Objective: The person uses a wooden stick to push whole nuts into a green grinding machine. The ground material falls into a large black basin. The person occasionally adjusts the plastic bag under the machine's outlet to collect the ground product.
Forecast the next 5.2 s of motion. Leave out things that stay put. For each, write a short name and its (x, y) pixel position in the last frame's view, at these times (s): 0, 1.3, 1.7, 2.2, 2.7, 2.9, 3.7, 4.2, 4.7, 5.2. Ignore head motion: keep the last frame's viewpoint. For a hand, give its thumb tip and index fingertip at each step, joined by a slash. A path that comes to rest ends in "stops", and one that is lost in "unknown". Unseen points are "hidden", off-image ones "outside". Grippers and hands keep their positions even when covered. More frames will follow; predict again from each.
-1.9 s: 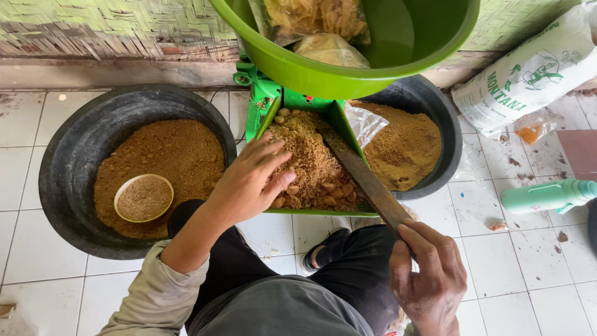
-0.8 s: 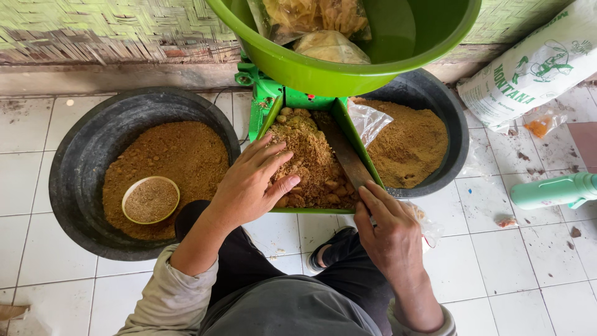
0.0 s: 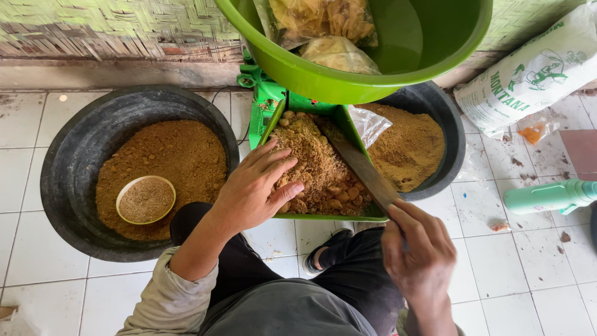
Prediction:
flat wooden stick: (365, 173) (368, 175) (360, 170) (362, 175) (354, 168) (354, 170) (361, 177) (393, 198) (383, 190) (352, 167)
left hand: (301, 188)/(293, 161) (301, 189)/(293, 160) (302, 188)/(294, 160) (301, 189)/(293, 161) (301, 188)/(293, 160) (301, 189)/(294, 161) (309, 158)/(314, 149) (307, 176)/(308, 147) (307, 188)/(301, 155) (309, 189)/(301, 158)
right hand: (390, 216)/(392, 206) (393, 229)/(397, 214) (375, 218)/(378, 204) (374, 221)/(379, 207) (362, 216)/(367, 197) (359, 214)/(365, 193) (371, 229)/(376, 209) (422, 262)/(431, 239) (413, 243)/(420, 222) (368, 217)/(371, 200)

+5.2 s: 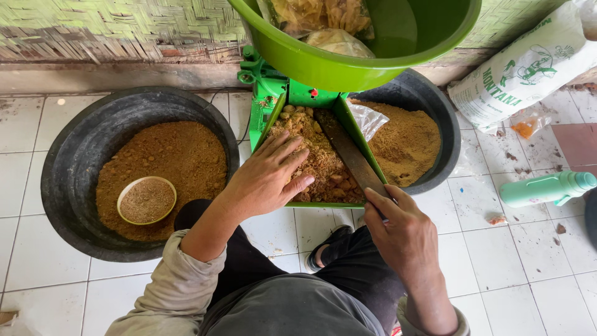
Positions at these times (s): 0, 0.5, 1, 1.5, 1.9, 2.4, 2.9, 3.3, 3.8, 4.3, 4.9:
flat wooden stick: (353, 159) (347, 153) (349, 153) (389, 171) (385, 176) (361, 163) (352, 156) (372, 158) (381, 161) (362, 160) (354, 153)
right hand: (369, 207)/(372, 191) (356, 191)/(360, 178) (360, 192)/(363, 178) (432, 219)/(439, 206) (416, 216)/(425, 203) (381, 213)/(387, 197) (358, 196)/(365, 180) (403, 196)/(414, 193) (431, 208)/(445, 205) (380, 200)/(387, 191) (364, 191)/(371, 180)

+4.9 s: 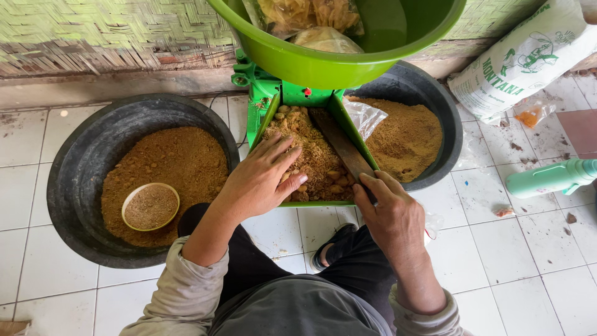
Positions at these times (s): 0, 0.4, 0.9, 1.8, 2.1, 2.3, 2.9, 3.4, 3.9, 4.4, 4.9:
flat wooden stick: (344, 149) (346, 149) (352, 152) (347, 150) (364, 161) (367, 163) (364, 160) (343, 149) (339, 145) (339, 143) (378, 161)
right hand: (356, 186)/(364, 175) (354, 184)/(362, 173) (362, 189)/(369, 177) (355, 190)/(362, 175) (383, 209)/(392, 194) (394, 209)/(401, 193) (380, 205)/(390, 188) (350, 188)/(359, 175) (342, 181)/(351, 167) (344, 180)/(352, 166) (415, 196)/(424, 188)

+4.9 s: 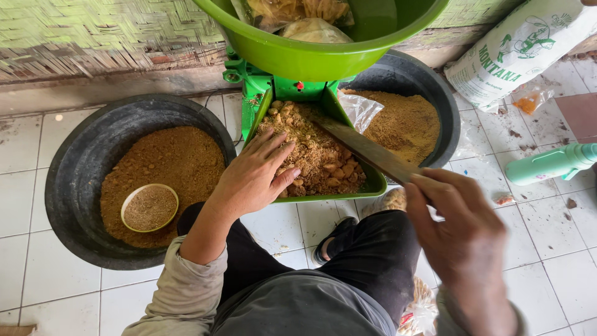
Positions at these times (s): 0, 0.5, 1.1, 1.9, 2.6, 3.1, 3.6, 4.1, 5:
flat wooden stick: (371, 153) (370, 159) (357, 155) (357, 157) (354, 157) (341, 145) (340, 140) (339, 137) (356, 157)
right hand: (409, 187)/(418, 179) (404, 188)/(411, 183) (388, 197)/(394, 185) (381, 199)/(388, 186) (378, 198)/(385, 190) (351, 187)/(360, 173) (345, 178)/(352, 165) (341, 175)/(348, 161) (364, 206)/(375, 187)

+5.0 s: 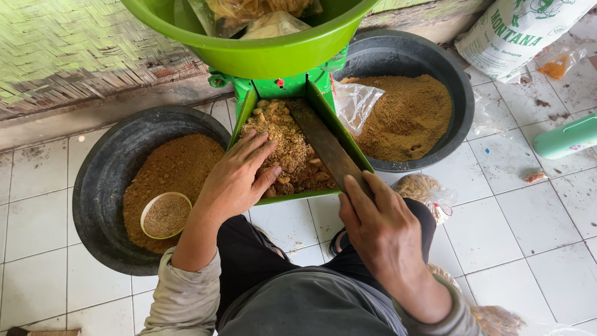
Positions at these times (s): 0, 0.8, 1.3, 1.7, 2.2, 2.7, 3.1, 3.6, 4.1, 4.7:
flat wooden stick: (326, 149) (317, 132) (318, 134) (325, 142) (317, 130) (326, 138) (336, 147) (351, 154) (322, 133) (316, 131)
right hand: (342, 198)/(351, 177) (324, 170)/(329, 154) (328, 177)/(332, 157) (339, 187)/(345, 166) (324, 168)/(329, 150) (344, 183)/(349, 163) (359, 189)/(364, 167) (381, 198)/(388, 179) (339, 172)/(341, 155) (326, 168)/(330, 151)

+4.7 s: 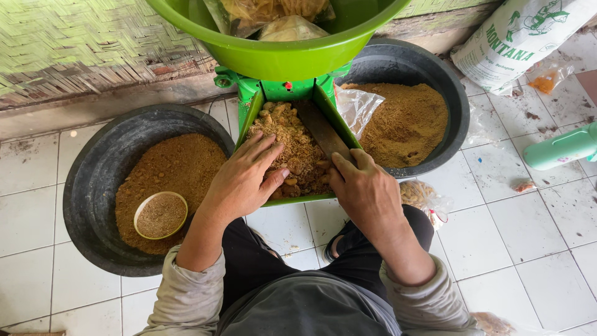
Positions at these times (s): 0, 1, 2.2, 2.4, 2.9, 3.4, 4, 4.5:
flat wooden stick: (324, 133) (322, 132) (354, 150) (376, 160) (349, 151) (325, 140) (315, 130) (316, 132)
right hand: (332, 170)/(336, 153) (331, 168)/(334, 150) (392, 194)/(393, 173) (429, 206)/(430, 182) (390, 193)/(393, 174) (345, 181)/(351, 165) (326, 169)/(330, 151) (328, 168)/(333, 150)

